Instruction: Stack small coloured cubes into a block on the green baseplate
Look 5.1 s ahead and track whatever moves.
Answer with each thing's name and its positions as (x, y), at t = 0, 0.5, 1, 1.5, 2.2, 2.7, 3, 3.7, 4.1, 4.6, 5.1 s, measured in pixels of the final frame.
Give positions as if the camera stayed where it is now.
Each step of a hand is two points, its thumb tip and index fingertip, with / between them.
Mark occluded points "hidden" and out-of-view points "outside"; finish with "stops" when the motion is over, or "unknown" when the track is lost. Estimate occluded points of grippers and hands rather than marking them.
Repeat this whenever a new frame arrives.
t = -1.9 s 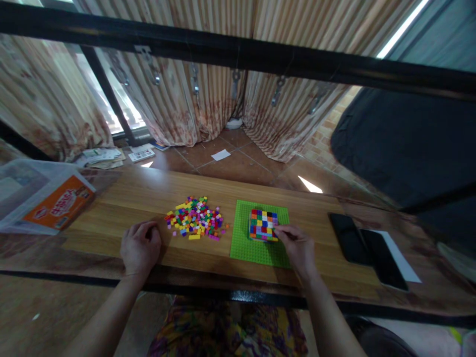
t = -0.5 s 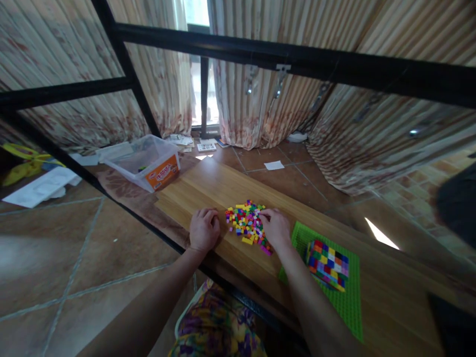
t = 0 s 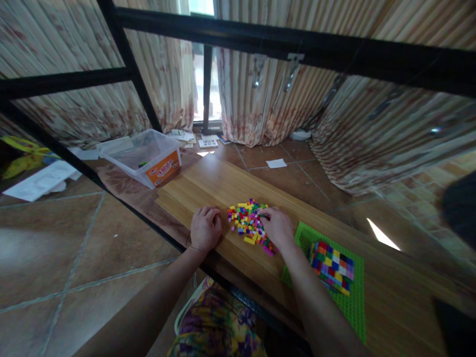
small toy cube: hidden hidden (319, 285) (349, 280) (360, 278) (349, 274) (347, 275) hidden hidden hidden hidden
right hand: (263, 217)/(259, 215) (268, 217)/(263, 214) (320, 287)/(319, 283) (354, 285)/(346, 279) (362, 281)/(354, 276) (351, 274)/(350, 275) (349, 274)/(347, 275) (279, 264)/(276, 259) (269, 250)/(266, 251) (267, 248)/(262, 243) (255, 209)/(250, 206)

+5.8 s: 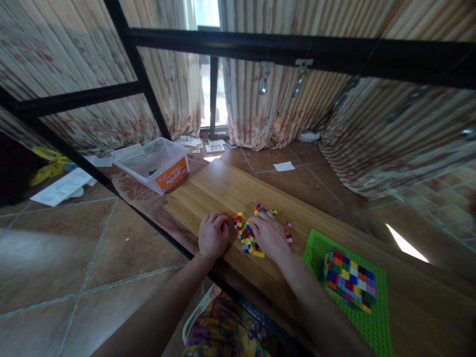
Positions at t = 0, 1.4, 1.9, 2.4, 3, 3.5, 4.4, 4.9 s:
pile of small coloured bricks: (251, 231) (259, 235) stops
small toy cube: hidden hidden hidden (291, 255) (301, 269) (376, 302) (384, 302) (368, 288)
right hand: (252, 222)/(247, 225) (278, 223)/(268, 216) (305, 257)/(298, 246) (292, 260)/(288, 250) (303, 276)/(297, 268) (380, 309)/(373, 301) (394, 303)/(387, 298) (376, 295)/(362, 286)

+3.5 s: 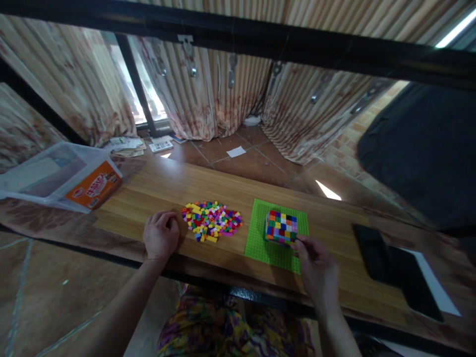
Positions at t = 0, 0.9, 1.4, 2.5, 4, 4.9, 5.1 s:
small toy cube: (296, 239) (301, 236) (291, 231) (293, 230) hidden hidden hidden
right hand: (297, 242)/(296, 239) (304, 235)/(303, 233) (295, 234)/(289, 231) (294, 227)/(299, 223) (240, 223)/(238, 220) (240, 226)/(234, 221) (237, 223)/(231, 223)

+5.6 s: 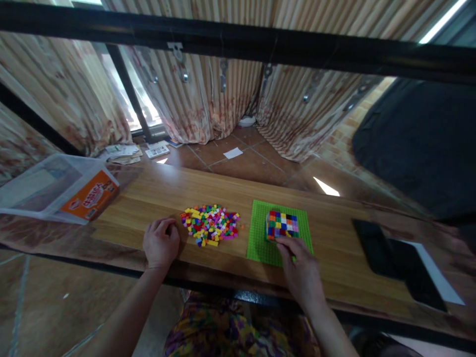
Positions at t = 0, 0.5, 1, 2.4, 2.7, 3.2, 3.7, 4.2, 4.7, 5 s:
small toy cube: (277, 240) (296, 236) (289, 232) (289, 232) (290, 232) hidden hidden hidden hidden hidden
right hand: (281, 245)/(275, 242) (303, 239)/(294, 234) (291, 235)/(283, 233) (291, 235)/(285, 234) (294, 237)/(287, 233) (255, 267)/(248, 262) (227, 238)/(222, 238) (199, 246)/(200, 247) (203, 242)/(200, 242) (218, 241)/(212, 241)

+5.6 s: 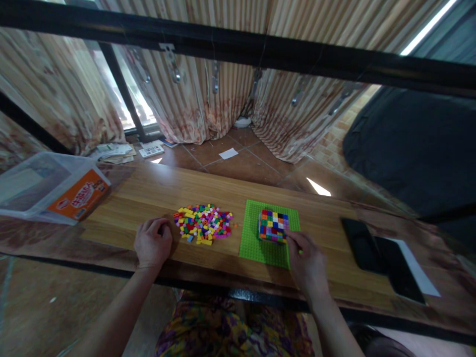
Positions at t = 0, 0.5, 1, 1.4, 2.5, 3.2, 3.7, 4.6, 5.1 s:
right hand: (290, 238)/(284, 234) (285, 234)/(280, 234) (285, 233)/(282, 235) (285, 238)/(281, 234) (210, 229)/(208, 229) (205, 229)/(203, 231) (207, 229)/(202, 234) (225, 220)/(222, 224) (233, 220)/(226, 222)

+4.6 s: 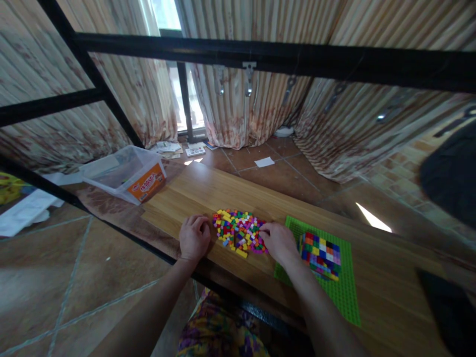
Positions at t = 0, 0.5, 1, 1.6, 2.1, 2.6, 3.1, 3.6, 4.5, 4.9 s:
small toy cube: hidden hidden (260, 229) (275, 245) (334, 264) (328, 262) (328, 264) (328, 265) hidden hidden
right hand: (262, 231)/(258, 234) (271, 233)/(262, 232) (263, 230)/(258, 234) (280, 248)/(272, 245) (338, 270)/(329, 264) (332, 267)/(325, 263) (330, 263)/(335, 261) (333, 266)/(339, 264) (251, 259)/(248, 256) (251, 257)/(249, 257)

